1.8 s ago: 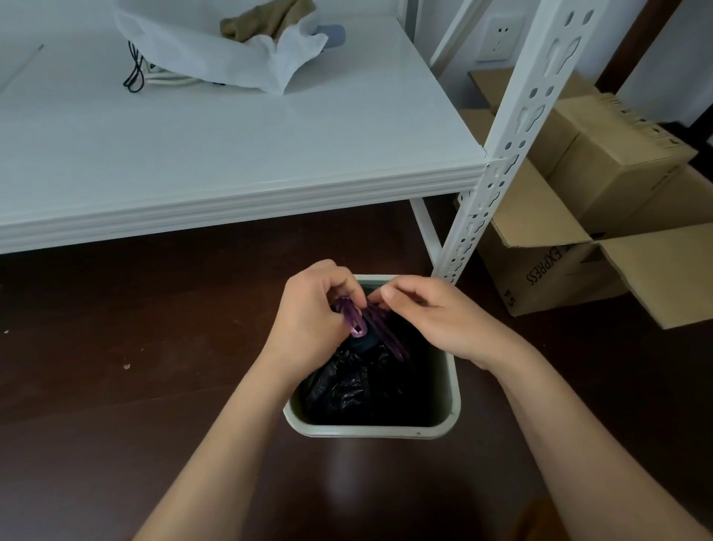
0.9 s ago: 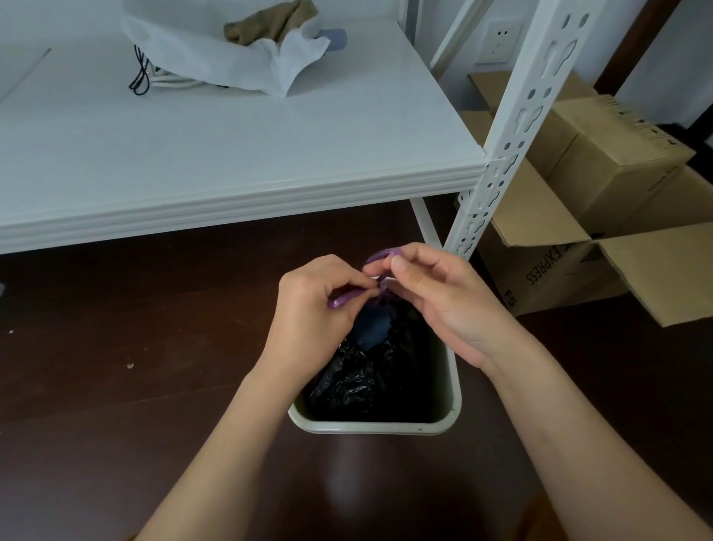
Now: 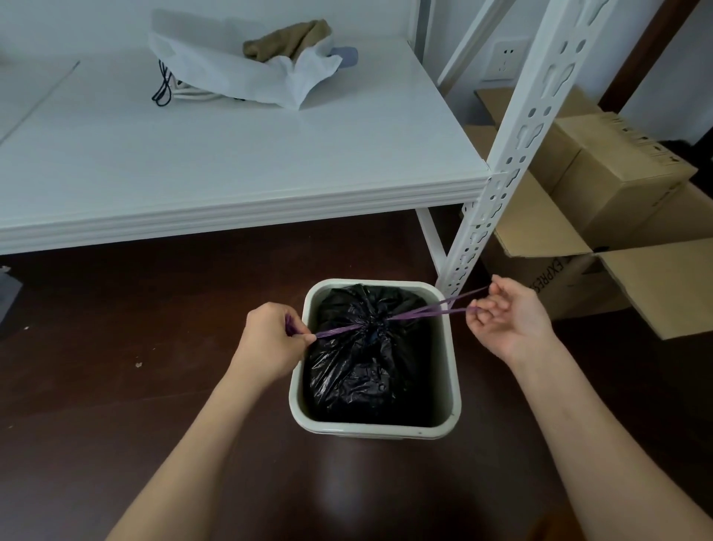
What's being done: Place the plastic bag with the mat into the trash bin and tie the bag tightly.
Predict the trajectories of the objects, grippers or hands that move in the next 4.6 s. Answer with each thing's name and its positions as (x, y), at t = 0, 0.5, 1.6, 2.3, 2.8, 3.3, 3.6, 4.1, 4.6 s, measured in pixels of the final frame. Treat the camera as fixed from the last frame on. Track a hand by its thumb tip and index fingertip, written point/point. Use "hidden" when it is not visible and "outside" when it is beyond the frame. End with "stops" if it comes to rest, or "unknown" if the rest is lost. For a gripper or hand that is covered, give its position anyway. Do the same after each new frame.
black trash bag with purple drawstring: (368, 355) (372, 355) (379, 357) stops
left hand: (309, 336)/(304, 344) (349, 291)/(359, 302) (403, 316)/(405, 315) (391, 306)/(394, 306) (395, 304)/(405, 303) (382, 330)/(403, 303) (373, 315)/(386, 303) (364, 313)/(381, 309) (382, 317)/(391, 309)
right hand: (490, 279)/(497, 290) (441, 273)/(449, 236) (409, 257)/(404, 255) (415, 311)/(404, 325) (383, 325)/(411, 314) (389, 319)/(401, 316) (384, 313)/(383, 297) (386, 313)/(385, 300) (394, 318)/(410, 306)

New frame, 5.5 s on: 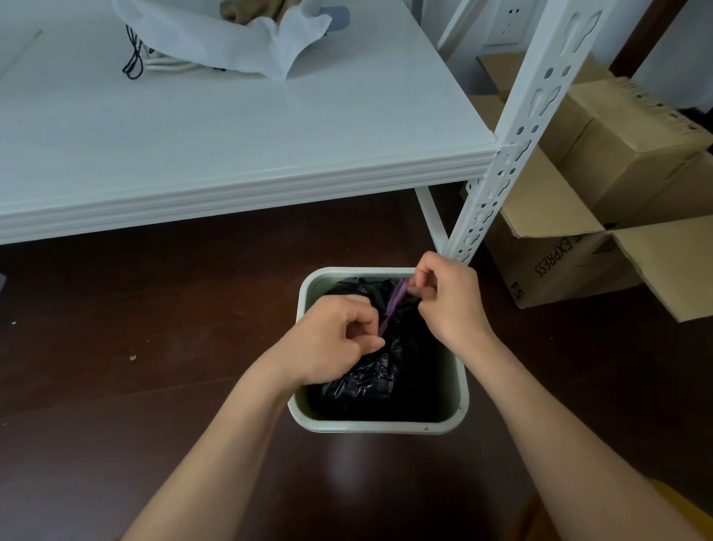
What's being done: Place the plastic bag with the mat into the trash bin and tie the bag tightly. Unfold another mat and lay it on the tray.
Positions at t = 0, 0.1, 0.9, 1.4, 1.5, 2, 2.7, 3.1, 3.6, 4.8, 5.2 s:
black trash bag with purple drawstring: (381, 357) (381, 358) (357, 329) (357, 329) (357, 329) (357, 329) hidden hidden hidden hidden hidden
left hand: (381, 342)/(362, 348) (379, 351)/(361, 355) (315, 286)/(322, 280) unknown
right hand: (430, 296)/(419, 290) (427, 301)/(414, 292) (436, 272)/(413, 268) unknown

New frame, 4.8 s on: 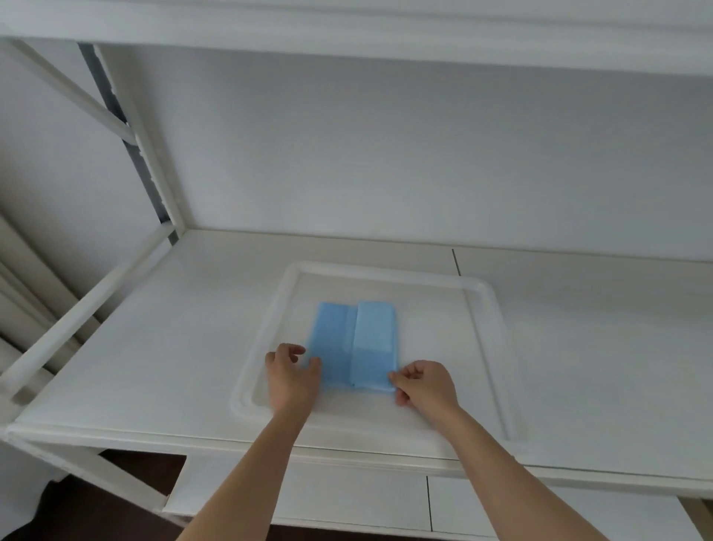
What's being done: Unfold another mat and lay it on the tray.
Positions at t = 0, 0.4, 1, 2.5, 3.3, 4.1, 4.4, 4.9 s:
blue and white absorbent mat: (354, 346) (353, 348) (367, 333) (380, 322) (376, 349) (378, 338) (390, 328) (394, 326)
left hand: (312, 357)/(305, 353) (329, 365)/(328, 359) (353, 336)/(351, 338) (352, 362)/(367, 335) (290, 350)/(285, 336) (352, 351)/(358, 346) (360, 361)/(361, 366) (378, 372)/(375, 363)
right hand: (389, 376)/(397, 387) (382, 367)/(396, 372) (408, 350)/(399, 365) (433, 340)/(438, 309) (463, 377)/(461, 369) (442, 385)/(409, 361) (430, 370)/(414, 363) (399, 386)/(398, 381)

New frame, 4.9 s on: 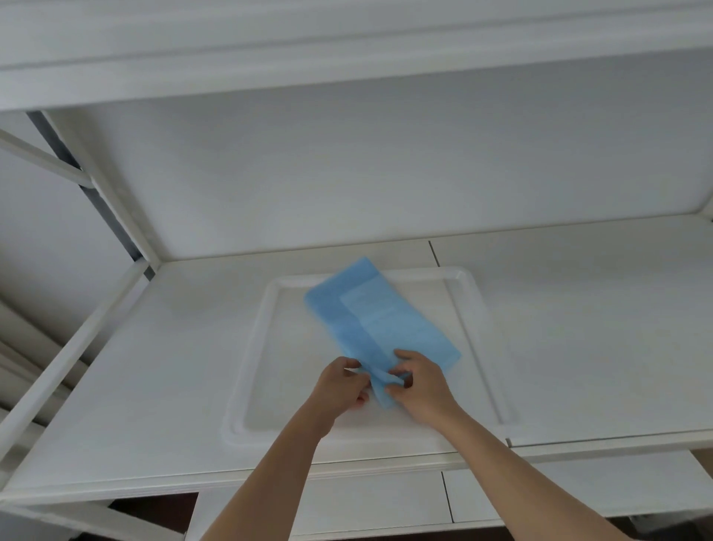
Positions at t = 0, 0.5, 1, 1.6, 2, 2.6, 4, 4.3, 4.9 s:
blue and white absorbent mat: (379, 327) (365, 336) (387, 330) (392, 337) (379, 355) (386, 345) stops
left hand: (366, 377)/(362, 368) (371, 375)/(352, 359) (318, 376)/(303, 353) (344, 388)/(350, 379) (318, 372)/(316, 363) (302, 387)/(309, 388) (325, 377)/(329, 377) (321, 383)/(325, 377) (333, 376)/(333, 381)
right hand: (389, 388)/(388, 382) (408, 352)/(407, 354) (485, 346)/(487, 329) (410, 373)/(416, 348) (434, 367)/(410, 347) (400, 363)/(389, 328) (339, 381)/(338, 362) (382, 355)/(384, 364) (376, 357)/(389, 369)

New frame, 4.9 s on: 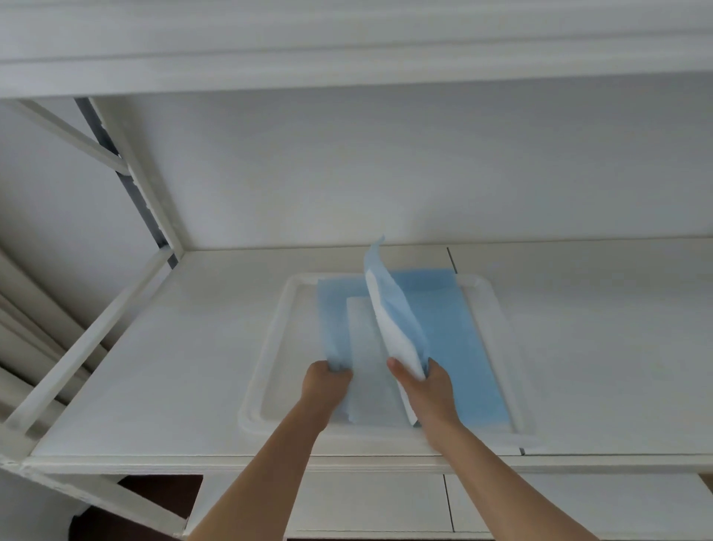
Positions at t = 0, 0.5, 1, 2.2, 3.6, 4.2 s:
blue and white absorbent mat: (407, 346) (405, 342) (397, 351) (394, 362) (392, 360) (388, 366)
left hand: (348, 372)/(349, 377) (278, 358)/(284, 362) (251, 378)/(250, 375) (282, 347)/(287, 323) (364, 337)/(352, 306) (337, 319)/(321, 297)
right hand: (393, 356)/(405, 369) (497, 357)/(491, 349) (546, 378)/(550, 367) (502, 363)/(502, 336) (424, 315)/(429, 295) (444, 310)/(466, 294)

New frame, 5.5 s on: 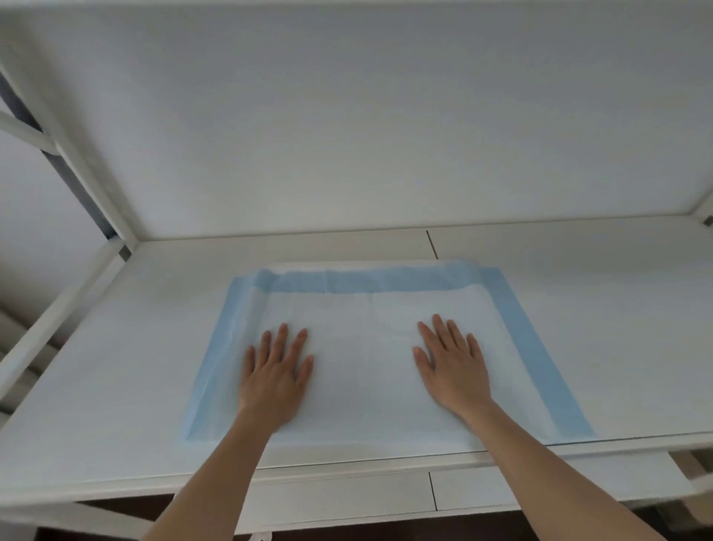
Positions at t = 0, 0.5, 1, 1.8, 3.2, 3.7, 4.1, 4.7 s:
left hand: (310, 356)/(302, 325) (299, 353)/(283, 326) (299, 359)/(273, 334) (232, 353)/(237, 356) (232, 356)/(240, 361) (231, 357)/(239, 363) (232, 358)/(240, 363) (243, 366)/(250, 355)
right hand: (419, 347)/(423, 321) (431, 345)/(436, 318) (445, 350)/(457, 325) (494, 337)/(489, 341) (485, 334)/(484, 313) (491, 335)/(484, 314) (490, 340)/(487, 327) (494, 347)/(494, 353)

